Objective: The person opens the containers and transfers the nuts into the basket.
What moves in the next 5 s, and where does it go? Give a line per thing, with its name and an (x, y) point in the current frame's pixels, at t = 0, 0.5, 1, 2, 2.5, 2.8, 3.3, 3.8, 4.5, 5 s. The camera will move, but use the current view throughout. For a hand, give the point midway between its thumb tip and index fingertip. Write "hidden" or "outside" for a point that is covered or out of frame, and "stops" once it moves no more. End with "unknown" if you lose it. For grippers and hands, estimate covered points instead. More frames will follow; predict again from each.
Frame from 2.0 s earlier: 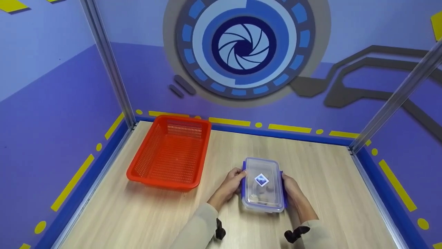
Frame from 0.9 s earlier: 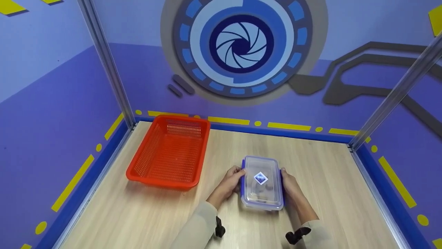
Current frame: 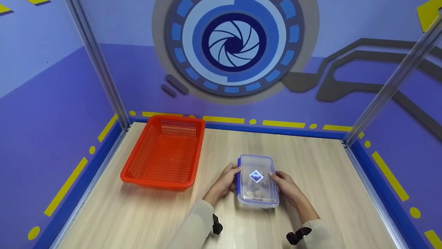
left hand: (243, 172) (244, 171) (243, 171) (243, 167) (240, 165) (241, 166) (235, 165) (239, 168) (243, 171) (243, 174)

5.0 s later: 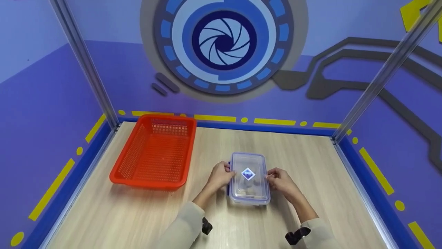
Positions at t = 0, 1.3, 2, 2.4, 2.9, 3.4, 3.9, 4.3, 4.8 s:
clear plastic lid with blue rim: (249, 177) (249, 177) (249, 176) (256, 169) (265, 164) (275, 155) (282, 155) (290, 153) (297, 154)
left hand: (235, 172) (235, 173) (236, 171) (239, 165) (248, 160) (258, 149) (265, 148) (272, 149) (275, 153)
right hand: (268, 178) (268, 180) (269, 178) (275, 170) (285, 164) (295, 157) (306, 159) (316, 155) (317, 157)

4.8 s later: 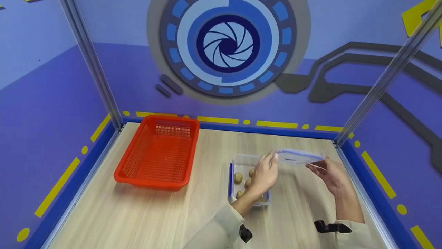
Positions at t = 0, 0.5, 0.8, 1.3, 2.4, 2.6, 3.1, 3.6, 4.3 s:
clear plastic lid with blue rim: (298, 156) (295, 165) (291, 168) (296, 173) (305, 184) (303, 187) stops
left hand: (277, 154) (272, 160) (273, 164) (281, 175) (288, 188) (287, 190) stops
right hand: (319, 160) (313, 165) (310, 167) (315, 175) (322, 189) (322, 191) stops

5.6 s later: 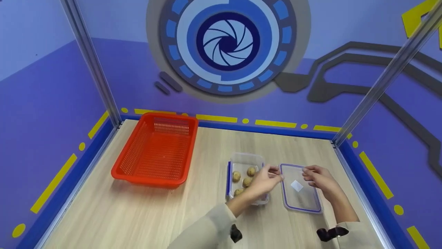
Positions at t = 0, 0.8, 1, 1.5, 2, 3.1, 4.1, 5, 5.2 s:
left hand: (284, 175) (253, 161) (250, 165) (245, 173) stops
right hand: (306, 172) (273, 169) (271, 171) (268, 175) stops

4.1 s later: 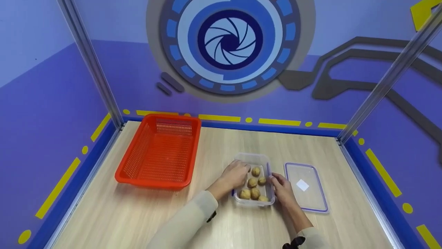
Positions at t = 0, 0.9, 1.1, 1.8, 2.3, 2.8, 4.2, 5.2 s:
walnut: hidden (245, 177) (245, 177) (247, 177) (247, 177) (246, 176) (239, 164) (193, 144)
left hand: (250, 174) (249, 174) (249, 174) (250, 175) (250, 174) (250, 177) (245, 167) (198, 146)

